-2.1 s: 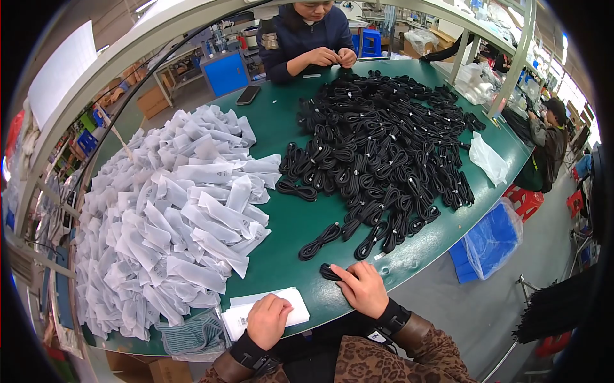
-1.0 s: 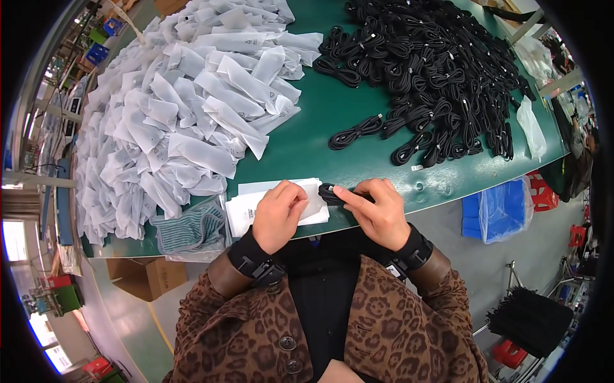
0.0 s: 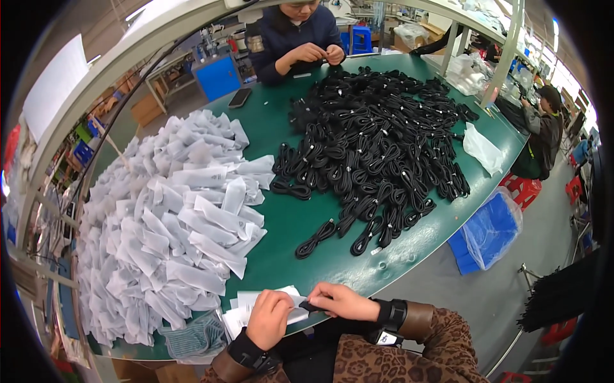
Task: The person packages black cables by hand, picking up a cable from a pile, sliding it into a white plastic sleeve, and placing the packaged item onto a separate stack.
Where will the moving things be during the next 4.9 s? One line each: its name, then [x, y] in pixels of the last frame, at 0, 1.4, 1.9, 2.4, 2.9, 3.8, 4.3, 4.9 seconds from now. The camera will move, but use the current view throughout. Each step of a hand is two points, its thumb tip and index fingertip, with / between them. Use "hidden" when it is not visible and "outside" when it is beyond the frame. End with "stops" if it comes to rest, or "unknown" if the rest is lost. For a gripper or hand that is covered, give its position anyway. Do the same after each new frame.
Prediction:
coiled black cable: [316, 239] [312, 245] [306, 264] [310, 288] [307, 296] [309, 300] [314, 304] [311, 297]
white plastic sleeve: [272, 312] hidden [208, 217] stops
left hand: [288, 309]/[288, 307] [252, 287]/[249, 274] [300, 308]/[294, 302] [290, 300]/[285, 300] [284, 298]/[281, 299] [285, 298]/[282, 297] [291, 308]/[289, 306] [287, 298]/[283, 295]
right hand: [311, 303]/[311, 302] [334, 245]/[328, 236] [323, 267]/[311, 252] [329, 293]/[312, 278] [336, 297]/[312, 288] [337, 301]/[312, 298] [328, 309]/[306, 303] [315, 309]/[308, 304]

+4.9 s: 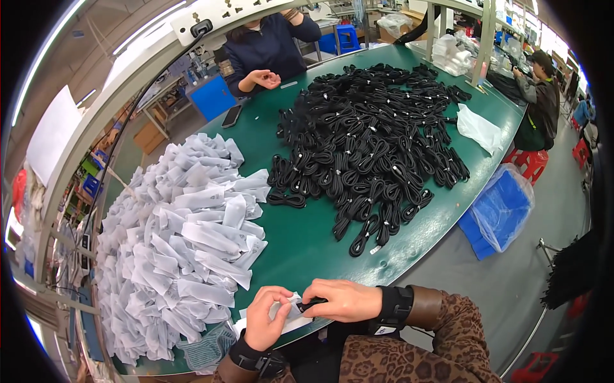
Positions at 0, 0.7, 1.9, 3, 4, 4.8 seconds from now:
coiled black cable: hidden hidden hidden [312, 257] [332, 267] [332, 268]
white plastic sleeve: [283, 314] [284, 310] hidden [250, 224] stops
left hand: [290, 307]/[286, 304] [287, 296]/[286, 296] [206, 254]/[209, 241] [288, 328]/[284, 302] [230, 356]/[212, 345] [226, 331]/[228, 328]
right hand: [316, 316]/[308, 311] [308, 318]/[300, 311] [262, 219]/[260, 209] [324, 268]/[325, 257] [341, 275]/[324, 266] [341, 274]/[339, 263]

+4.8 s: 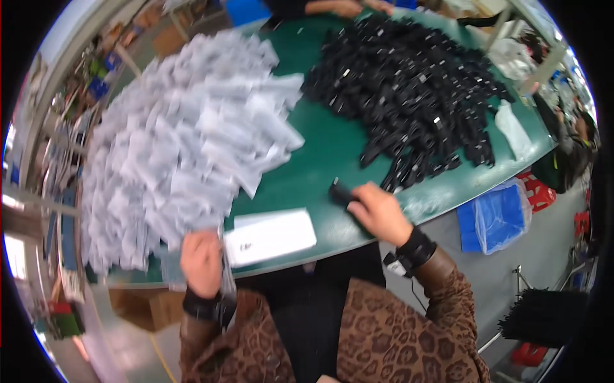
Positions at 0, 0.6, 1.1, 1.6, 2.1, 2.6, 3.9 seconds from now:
coiled black cable: [346, 199] [331, 220] [321, 232] [319, 235] [300, 204] hidden hidden
white plastic sleeve: [270, 238] [269, 243] [269, 243] [273, 240] [290, 213] [263, 175] [243, 166]
white plastic sleeve: hidden hidden hidden hidden [287, 241] [287, 241] [270, 241]
left hand: [215, 244]/[217, 242] [301, 236]/[294, 234] [290, 232]/[286, 230] [299, 234]/[295, 232] [283, 199]/[285, 203] [220, 158]/[229, 148] [292, 234]/[289, 233]
right hand: [353, 208]/[355, 196] [339, 227]/[332, 211] [339, 236]/[322, 221] [324, 232]/[321, 220] [318, 227]/[312, 214] [355, 180]/[346, 169] [338, 230]/[333, 213]

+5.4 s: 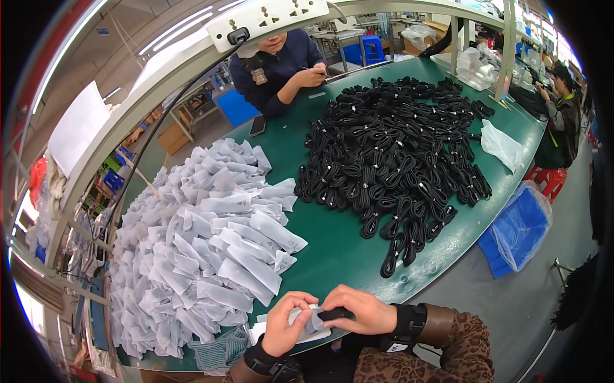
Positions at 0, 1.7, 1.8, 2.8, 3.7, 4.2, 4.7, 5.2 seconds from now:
coiled black cable: [392, 256] [392, 256] [392, 256] [369, 270] [339, 312] [337, 321] [331, 317] hidden
white plastic sleeve: [302, 323] [292, 251] stops
white plastic sleeve: hidden [296, 324] [297, 323] [295, 328] [295, 327] [293, 330] [298, 325] [223, 256]
left hand: [312, 313]/[308, 311] [303, 349]/[292, 314] [303, 347]/[291, 312] [327, 320]/[322, 317] [319, 317]/[316, 316] [321, 319]/[319, 318] [314, 314]/[310, 314] [205, 257]/[207, 247]
right hand: [327, 325]/[322, 306] [326, 318]/[321, 297] [320, 317]/[317, 297] [377, 275]/[376, 261] [356, 313]/[340, 303] [355, 316]/[335, 311] [339, 320]/[329, 311] [382, 241]/[373, 228]

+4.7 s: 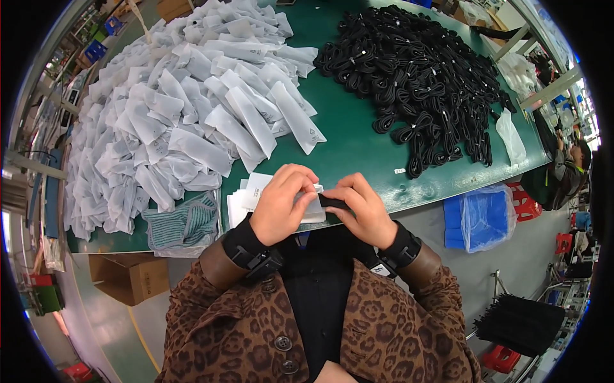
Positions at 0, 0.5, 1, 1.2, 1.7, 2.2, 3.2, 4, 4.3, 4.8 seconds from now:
coiled black cable: hidden hidden [397, 133] [371, 157] [354, 185] [335, 209] [326, 211] hidden hidden hidden
coiled black cable: hidden hidden hidden hidden [416, 155] [416, 155] [416, 155] [417, 152] [390, 154] [350, 182]
white plastic sleeve: [288, 201] [234, 86] [238, 119] [238, 119] [238, 119] [238, 119] [238, 119] hidden hidden hidden
white plastic sleeve: hidden [279, 208] [278, 203] [277, 204] [277, 205] [278, 203] [296, 208] [237, 103] [272, 127] [272, 127]
left hand: [308, 193]/[306, 191] [203, 90]/[209, 78] [313, 209]/[309, 203] [310, 206]/[305, 203] [306, 200]/[302, 198] [304, 198]/[300, 195] [305, 198]/[303, 194] [234, 124]/[231, 109] [311, 215]/[309, 203] [308, 209]/[304, 206]
right hand: [331, 209]/[327, 194] [396, 143]/[394, 126] [396, 140]/[397, 124] [369, 165]/[378, 147] [363, 196]/[365, 184] [361, 217]/[349, 206] [341, 214]/[336, 204] [408, 163]/[417, 155] [395, 175]/[398, 157] [352, 193]/[352, 179]

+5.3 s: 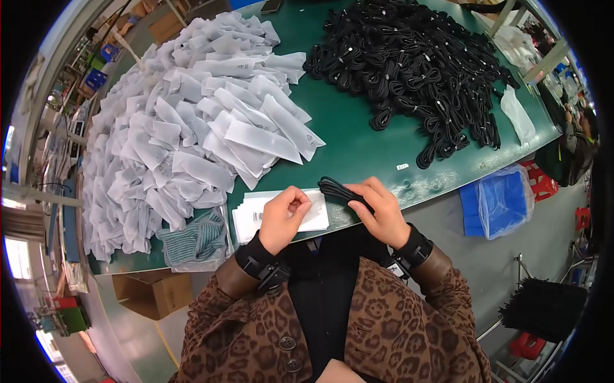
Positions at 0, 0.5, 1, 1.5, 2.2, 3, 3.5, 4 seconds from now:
coiled black cable: [343, 192] [336, 208] [334, 210] hidden hidden hidden hidden hidden
coiled black cable: hidden hidden hidden hidden [395, 154] [350, 183] [352, 185] [334, 207]
white plastic sleeve: [283, 214] [283, 215] [296, 218] [312, 197] [255, 113] stops
left hand: [307, 208]/[303, 207] [309, 207]/[308, 205] [308, 207]/[305, 202] [310, 179]/[309, 181] [309, 221]/[306, 211] [311, 217]/[307, 214] [305, 205]/[301, 205] [309, 203]/[308, 201]
right hand: [351, 207]/[348, 190] [347, 215]/[339, 201] [328, 216]/[323, 202] [327, 206]/[329, 182] [392, 176]/[400, 164] [353, 196]/[359, 179] [356, 200]/[360, 181] [346, 216]/[344, 199]

